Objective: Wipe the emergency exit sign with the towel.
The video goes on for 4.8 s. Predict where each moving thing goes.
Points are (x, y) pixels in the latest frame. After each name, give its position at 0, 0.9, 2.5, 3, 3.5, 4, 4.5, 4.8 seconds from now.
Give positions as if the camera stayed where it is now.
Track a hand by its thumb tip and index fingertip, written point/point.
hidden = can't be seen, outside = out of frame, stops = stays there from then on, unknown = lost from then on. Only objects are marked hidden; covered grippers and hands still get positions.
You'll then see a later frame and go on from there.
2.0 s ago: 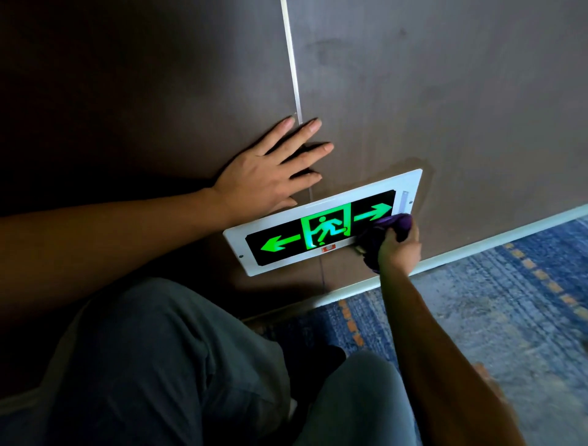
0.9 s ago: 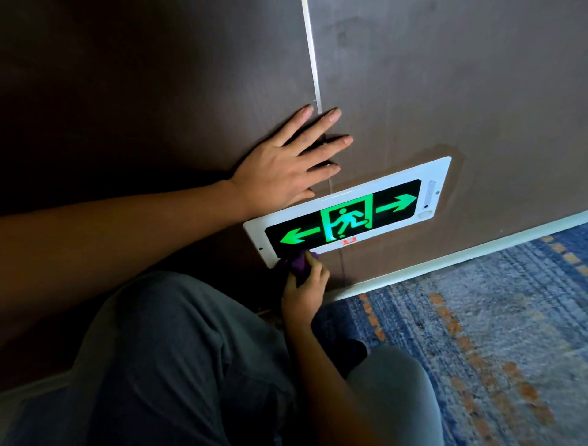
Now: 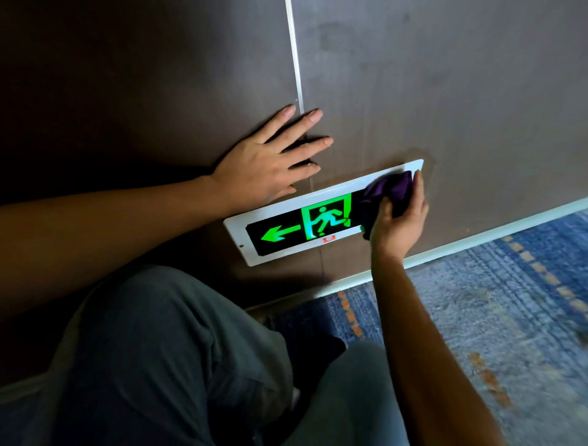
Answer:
purple towel: (385, 196) (326, 223) (330, 223) (305, 229) (279, 236) (381, 201) (381, 214) (403, 225)
left hand: (295, 179)/(316, 153) (296, 181)/(321, 151) (297, 179)/(317, 152) (301, 174)/(316, 151) (302, 170)/(315, 154) (303, 172)/(315, 155) (305, 173)/(315, 162) (400, 207)/(397, 158)
right hand: (386, 205)/(414, 177) (315, 224)/(334, 207) (308, 224)/(331, 208) unknown

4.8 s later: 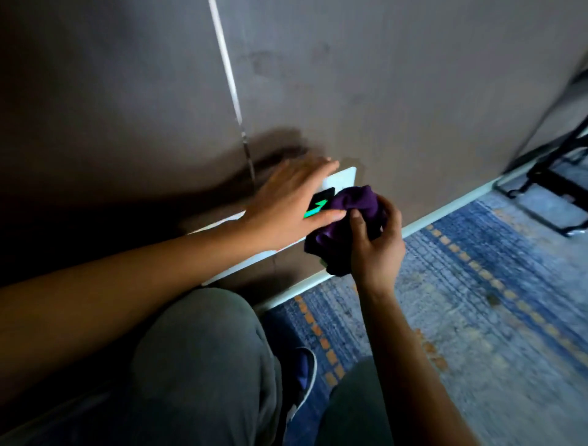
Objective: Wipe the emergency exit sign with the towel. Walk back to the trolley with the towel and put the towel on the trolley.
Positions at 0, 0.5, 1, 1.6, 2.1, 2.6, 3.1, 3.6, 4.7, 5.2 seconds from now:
purple towel: (345, 227) (375, 253) (387, 261) (495, 297) hidden hidden hidden hidden hidden hidden
left hand: (340, 212)/(332, 168) (374, 245)/(374, 238) (393, 246)/(397, 211) (528, 201)/(531, 172) unknown
right hand: (359, 211)/(376, 196) (395, 248)/(404, 237) (404, 265)/(411, 267) (573, 300)/(496, 329) unknown

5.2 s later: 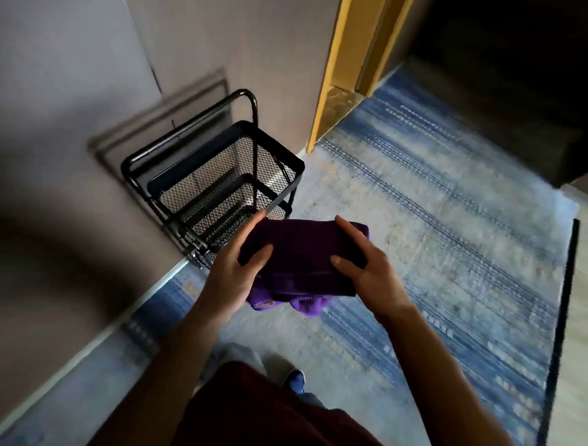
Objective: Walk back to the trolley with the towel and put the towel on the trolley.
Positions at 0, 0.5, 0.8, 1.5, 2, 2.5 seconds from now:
purple towel: (303, 262) (246, 175) (216, 174) (229, 186) (231, 194) (230, 184)
left hand: (271, 245)/(265, 210) (222, 175)/(208, 146) (192, 176)/(175, 154) (212, 196)/(192, 180) (214, 205)/(193, 189) (202, 188)/(176, 166)
right hand: (332, 258)/(335, 218) (273, 178)/(266, 145) (241, 170)/(228, 143) (244, 178)/(232, 162) (243, 187)/(231, 169) (235, 164)/(229, 144)

